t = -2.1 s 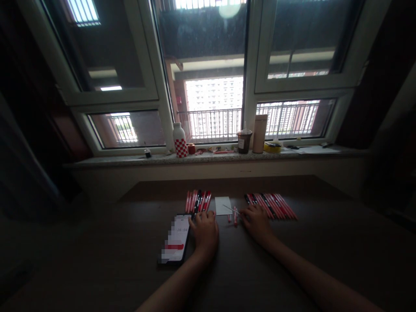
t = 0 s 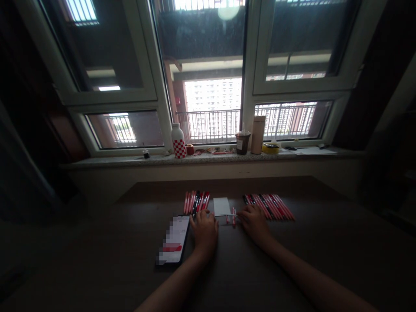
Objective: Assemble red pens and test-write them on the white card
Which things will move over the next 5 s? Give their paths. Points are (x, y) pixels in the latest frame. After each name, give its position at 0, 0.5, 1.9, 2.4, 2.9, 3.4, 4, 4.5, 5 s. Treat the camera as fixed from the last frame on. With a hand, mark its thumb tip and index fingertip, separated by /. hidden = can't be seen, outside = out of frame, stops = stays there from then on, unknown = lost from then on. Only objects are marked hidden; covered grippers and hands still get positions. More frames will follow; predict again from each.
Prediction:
right hand: (240, 216)/(238, 216) (240, 216)/(238, 216) (238, 217)/(234, 214) (240, 216)/(236, 210) (240, 216)/(236, 212) (237, 218)/(233, 213) (231, 223)/(228, 216) (231, 223)/(227, 220) (232, 223)/(228, 224)

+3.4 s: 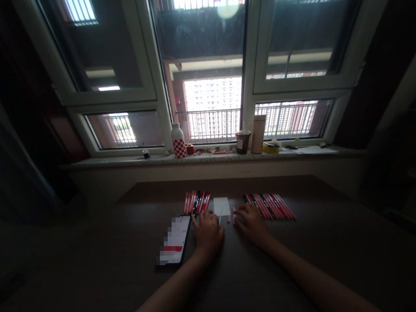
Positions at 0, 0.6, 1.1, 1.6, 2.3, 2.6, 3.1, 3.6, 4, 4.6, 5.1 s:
thin white pen refill: (220, 219) (220, 220) (220, 220) (220, 220) (225, 217) (226, 217) hidden hidden hidden (226, 216) (228, 217)
left hand: (220, 224)/(218, 218) (220, 224)/(217, 212) (220, 224)/(217, 213) (220, 224)/(217, 213) (224, 225)/(229, 218) (227, 226)/(231, 221) (228, 226)/(231, 220) (225, 225)/(230, 221) (222, 222)/(227, 222) stops
right hand: (237, 218)/(233, 213) (232, 223)/(228, 216) (232, 223)/(227, 220) (232, 223)/(229, 223) (236, 217)/(232, 215) (237, 216)/(233, 213) (237, 217)/(233, 214) (237, 216)/(233, 212) (236, 216)/(235, 216) stops

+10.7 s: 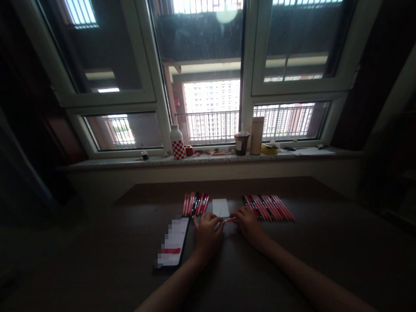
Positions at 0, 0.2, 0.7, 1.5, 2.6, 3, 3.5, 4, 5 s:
red pen barrel: (230, 219) (230, 220) (228, 222) (235, 213) (235, 212) (231, 223) (231, 226) (233, 224) (233, 224)

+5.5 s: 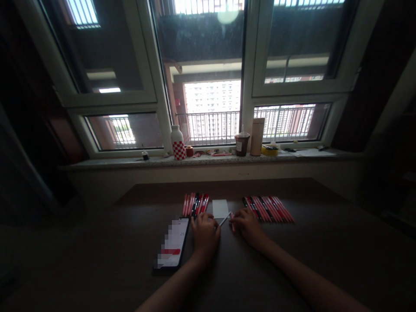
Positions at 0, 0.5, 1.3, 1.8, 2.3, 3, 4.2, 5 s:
left hand: (218, 226)/(219, 227) (217, 224)/(218, 226) (221, 224)/(222, 224) (222, 223)/(222, 221) (214, 222)/(215, 219) (215, 224)/(215, 221) (214, 221)/(217, 221) (216, 223)/(220, 222)

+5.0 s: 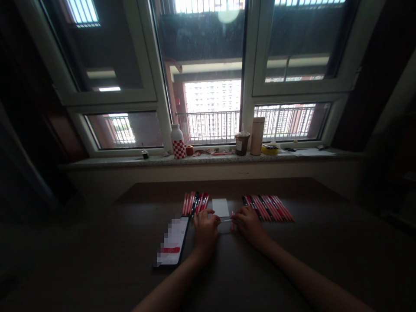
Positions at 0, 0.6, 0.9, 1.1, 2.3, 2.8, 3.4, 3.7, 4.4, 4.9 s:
small red pen tip section: hidden hidden hidden hidden hidden (218, 217) (218, 216) (219, 217) (226, 221) (226, 223)
left hand: (216, 221)/(220, 221) (217, 221)/(220, 220) (216, 219)/(216, 213) (214, 221)/(214, 213) (213, 221)/(217, 215) (211, 222)/(219, 216) (210, 221)/(218, 216) (211, 222)/(219, 216) (222, 221)/(226, 219) (222, 223)/(225, 223)

